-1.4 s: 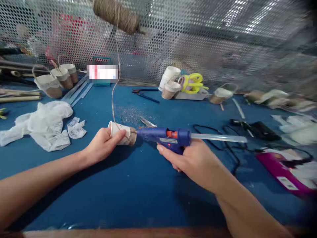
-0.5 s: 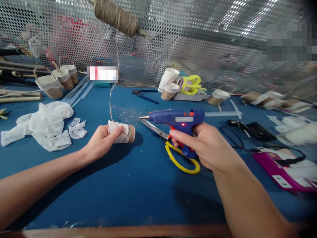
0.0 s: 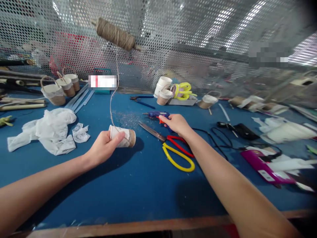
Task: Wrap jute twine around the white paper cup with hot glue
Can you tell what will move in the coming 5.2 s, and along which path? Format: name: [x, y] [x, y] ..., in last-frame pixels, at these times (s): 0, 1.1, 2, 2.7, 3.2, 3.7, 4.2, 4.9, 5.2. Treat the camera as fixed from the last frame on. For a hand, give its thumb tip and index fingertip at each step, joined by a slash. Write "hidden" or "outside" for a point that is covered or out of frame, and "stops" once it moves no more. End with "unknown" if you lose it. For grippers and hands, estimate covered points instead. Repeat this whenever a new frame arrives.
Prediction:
white paper cup: [123, 138] [130, 149] [133, 151] [133, 150] [132, 150] [130, 148] [124, 139] stops
jute twine strand: [112, 96] [137, 97] [134, 98] [132, 97] [131, 97] [130, 96] [123, 97] stops
left hand: [125, 133]/[127, 141] [135, 143]/[135, 152] [137, 153]/[135, 161] [134, 154]/[129, 163] [133, 153]/[126, 163] [133, 146]/[135, 152] [129, 136]/[132, 137] [130, 139]/[133, 137] [129, 139]/[133, 139]
right hand: [159, 117]/[164, 125] [141, 123]/[144, 126] [139, 129]/[141, 132] [137, 133]/[139, 136] [136, 136]/[138, 139] [135, 135]/[137, 140] [134, 142]/[136, 142] stops

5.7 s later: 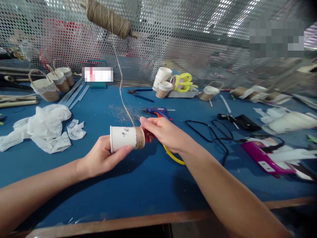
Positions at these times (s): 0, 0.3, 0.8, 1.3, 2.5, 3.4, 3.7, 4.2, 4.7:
white paper cup: [127, 138] [125, 137] [124, 139] [124, 139] [129, 151] [132, 165] [129, 155] [127, 151] [126, 147]
jute twine strand: [121, 89] [118, 87] [119, 89] [123, 90] [129, 83] [118, 90] [122, 93] [117, 94] [120, 90]
left hand: [129, 149]/[135, 148] [131, 142]/[135, 138] [130, 140]/[132, 137] [131, 146]/[132, 147] [136, 154]/[134, 162] [140, 168]/[135, 175] [136, 155]/[136, 158] [134, 145]/[131, 155] [132, 140]/[132, 150]
right hand: [139, 118]/[142, 133] [136, 129]/[141, 135] [136, 138]/[141, 135] [134, 143]/[138, 135] [126, 83]/[121, 79] [120, 118]/[107, 114] [119, 112]/[116, 114] [126, 131]/[115, 140] [162, 116]/[161, 115]

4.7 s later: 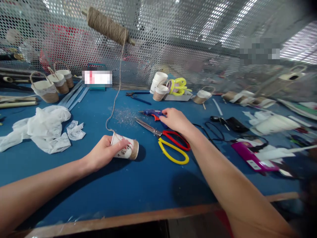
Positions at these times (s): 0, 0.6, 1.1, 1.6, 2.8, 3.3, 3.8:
white paper cup: [125, 147] [122, 140] stops
blue hot glue gun: [157, 114] [165, 111] [168, 135] [166, 140] [166, 140] [167, 143] [167, 138]
left hand: [131, 140]/[130, 149] [127, 136]/[128, 144] [126, 132]/[129, 141] [128, 132]/[132, 138] [127, 133]/[130, 141] stops
right hand: [159, 118]/[158, 116] [162, 125]/[164, 124] [157, 145]/[168, 154] [159, 148]/[169, 158] [158, 150]/[156, 149] [162, 150]/[158, 160] [159, 150]/[161, 152]

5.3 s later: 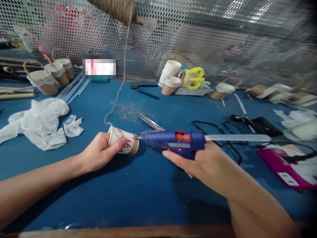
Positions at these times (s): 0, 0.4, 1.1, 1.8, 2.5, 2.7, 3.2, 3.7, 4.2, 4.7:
white paper cup: [123, 141] [125, 143] [124, 140] [124, 141] [125, 142] [124, 141] [126, 148] [130, 162] [128, 157] [129, 157]
blue hot glue gun: [177, 141] [172, 137] [179, 145] [174, 136] [169, 128] [183, 110] [167, 113] [170, 115] stops
jute twine strand: [122, 85] [122, 85] [122, 85] [122, 85] [122, 85] [122, 85] [122, 85] [120, 82] [130, 87] [130, 89]
left hand: [127, 139]/[129, 150] [127, 144]/[130, 151] [128, 135]/[132, 145] [128, 139]/[130, 149] [128, 143]/[129, 153] [127, 138]/[128, 149] [128, 148]/[130, 161] [132, 160]/[126, 171] [136, 157]/[134, 164] [137, 160]/[133, 167]
right hand: [165, 152]/[187, 167] [160, 147]/[180, 161] [165, 155]/[185, 172] unknown

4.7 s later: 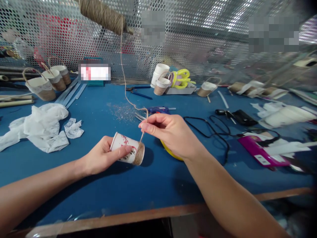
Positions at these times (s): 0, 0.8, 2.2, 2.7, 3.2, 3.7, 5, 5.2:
white paper cup: [128, 149] [128, 150] [128, 148] [126, 142] [123, 137] [127, 145] stops
left hand: [135, 151]/[132, 157] [132, 152]/[123, 162] [130, 152]/[117, 164] [127, 151]/[124, 159] [127, 133]/[131, 135] [131, 146]/[132, 150] [132, 142]/[132, 149] [132, 143]/[131, 150]
right hand: [140, 126]/[140, 127] [135, 131]/[136, 133] [132, 135]/[133, 137] [138, 130]/[135, 133] [134, 145]/[132, 126] [131, 134]/[128, 134] [132, 135]/[136, 138] [131, 135]/[135, 138]

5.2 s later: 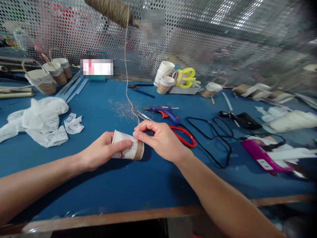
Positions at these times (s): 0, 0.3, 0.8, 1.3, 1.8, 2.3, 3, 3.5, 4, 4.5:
white paper cup: [128, 145] [127, 145] [128, 146] [128, 145] [128, 146] [121, 136] [119, 136] [119, 136] [131, 145] [132, 152]
left hand: [133, 142]/[133, 149] [133, 142]/[133, 149] [133, 145]/[135, 150] [133, 144]/[135, 149] [134, 145]/[135, 149] [120, 125]/[126, 127] [118, 124]/[124, 127] [120, 124]/[125, 127] [134, 153]/[129, 162] [136, 149]/[138, 161]
right hand: [133, 133]/[137, 137] [132, 134]/[135, 136] [133, 133]/[137, 135] [134, 129]/[138, 133] [133, 132]/[137, 135] [135, 128]/[136, 130] [132, 139]/[131, 136] [131, 138]/[132, 134] [135, 128]/[130, 132] [129, 140]/[130, 138]

